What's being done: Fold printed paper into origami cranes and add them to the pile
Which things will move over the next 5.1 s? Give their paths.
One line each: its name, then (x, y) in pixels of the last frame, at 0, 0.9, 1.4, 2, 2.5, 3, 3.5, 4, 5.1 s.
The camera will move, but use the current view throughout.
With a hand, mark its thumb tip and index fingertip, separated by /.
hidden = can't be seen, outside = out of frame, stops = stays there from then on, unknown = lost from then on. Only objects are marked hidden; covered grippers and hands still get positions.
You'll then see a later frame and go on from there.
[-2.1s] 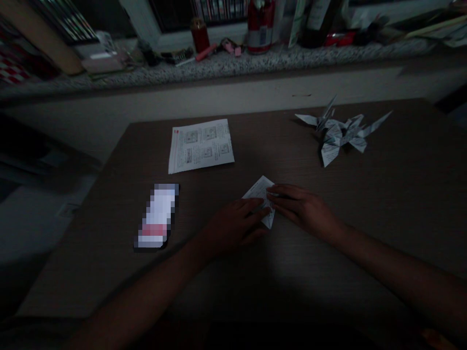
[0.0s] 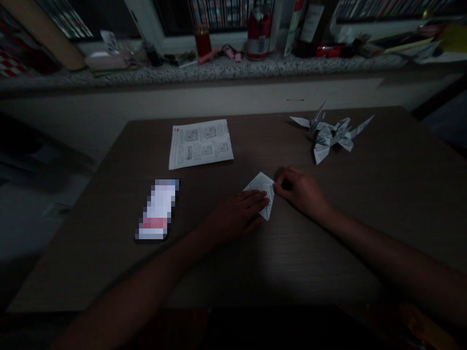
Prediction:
left hand: (264, 221)/(270, 203) (263, 219)/(268, 200) (261, 218)/(268, 199) (261, 221)/(262, 205) (253, 213)/(258, 203) (253, 203)/(255, 200) (258, 217)/(260, 207) (264, 232)/(271, 208) (250, 204)/(252, 202)
right hand: (276, 185)/(279, 187) (271, 192)/(272, 193) (272, 220)/(274, 217) (281, 195)/(271, 186) (279, 198)/(269, 190) (279, 194)/(276, 193) (282, 195)/(276, 192) (279, 201)/(269, 195) (275, 210)/(267, 200)

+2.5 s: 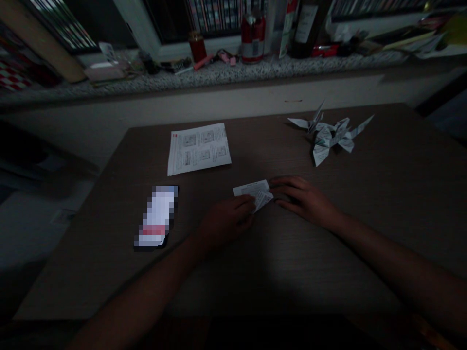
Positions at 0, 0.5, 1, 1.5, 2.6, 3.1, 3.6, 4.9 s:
partly folded printed paper: (255, 193) (258, 196) (260, 194) (259, 195) (262, 200) stops
left hand: (252, 218)/(257, 207) (251, 209)/(254, 205) (256, 223)/(259, 212) (263, 237)/(270, 213) (249, 209)/(251, 206) (255, 199)/(251, 198) (256, 196)/(251, 194) (259, 229)/(267, 209)
right hand: (278, 202)/(268, 194) (278, 199)/(274, 198) (281, 200)/(274, 196) (278, 205)/(268, 200) (275, 214)/(266, 204) (275, 215)/(261, 205) (277, 216)/(263, 207) (280, 228)/(268, 218)

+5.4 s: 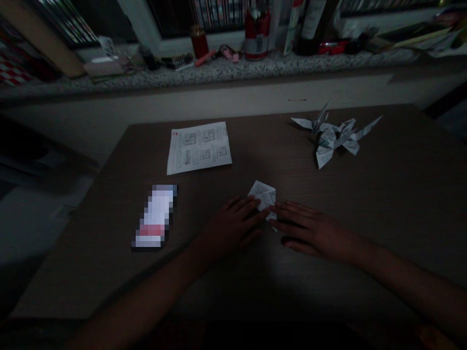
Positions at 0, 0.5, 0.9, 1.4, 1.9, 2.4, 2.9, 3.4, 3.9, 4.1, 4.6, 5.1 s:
left hand: (261, 232)/(271, 210) (261, 232)/(269, 211) (261, 232)/(269, 210) (262, 232)/(269, 209) (261, 232)/(269, 209) (258, 234)/(269, 213) (257, 234)/(269, 213) (260, 239)/(266, 212) (258, 239)/(266, 217) (258, 241)/(266, 218) (260, 250)/(273, 228) (259, 248)/(278, 232)
right hand: (286, 241)/(271, 225) (275, 223)/(264, 202) (275, 222)/(263, 202) (275, 224)/(263, 207) (275, 225)/(264, 205) (275, 223)/(264, 207) (271, 224)/(261, 199) (271, 224)/(260, 201) (273, 217)/(260, 202) stops

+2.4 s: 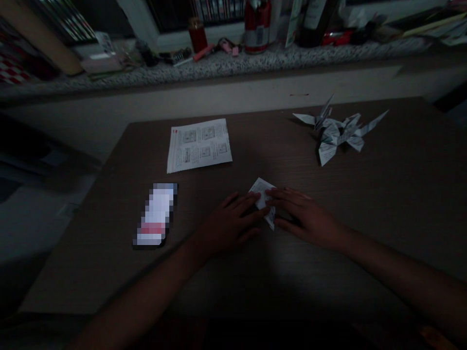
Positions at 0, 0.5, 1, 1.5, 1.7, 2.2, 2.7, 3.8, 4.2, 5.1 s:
left hand: (259, 232)/(269, 211) (257, 232)/(269, 212) (261, 237)/(267, 210) (258, 238)/(266, 216) (258, 239)/(266, 216) (261, 249)/(273, 226) (259, 246)/(279, 231) (261, 251)/(273, 224) (263, 250)/(274, 223) (247, 216)/(259, 201)
right hand: (276, 221)/(265, 205) (272, 223)/(261, 197) stops

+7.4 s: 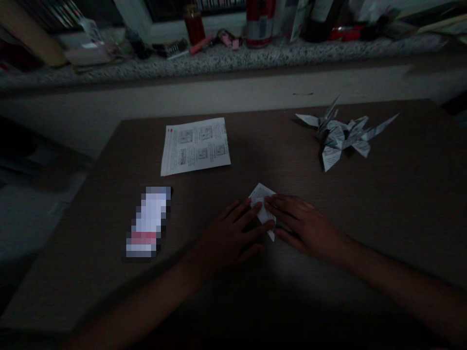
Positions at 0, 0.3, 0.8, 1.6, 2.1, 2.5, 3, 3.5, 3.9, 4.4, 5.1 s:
left hand: (263, 248)/(275, 223) (262, 255)/(278, 232) (264, 254)/(277, 226) (265, 243)/(269, 214) (267, 238)/(270, 211) (261, 229)/(270, 211) stops
right hand: (276, 230)/(262, 207) (278, 223)/(263, 204) (279, 224)/(263, 207) (282, 216)/(267, 204) (284, 217)/(271, 207) (277, 213)/(279, 212) (272, 214)/(277, 215) (273, 228)/(276, 228) stops

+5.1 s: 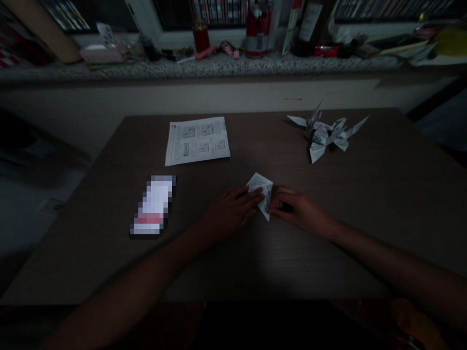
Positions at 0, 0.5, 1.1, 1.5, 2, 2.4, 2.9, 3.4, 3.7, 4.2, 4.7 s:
left hand: (256, 212)/(265, 197) (256, 213)/(265, 198) (257, 213)/(265, 197) (256, 212)/(265, 196) (256, 212)/(265, 196) (256, 212)/(265, 196) (257, 213)/(265, 196) (258, 215)/(265, 198) (259, 216)/(265, 198) (258, 214)/(265, 199) (251, 188)/(255, 178)
right hand: (270, 210)/(273, 211) (273, 184)/(277, 186) (274, 190)/(277, 190) (275, 181)/(278, 184) (273, 182)/(276, 184) (271, 197)/(275, 197) (271, 209)/(272, 209) (272, 198)/(262, 188) (273, 192)/(264, 187) (267, 187)/(263, 182) (266, 188)/(264, 181)

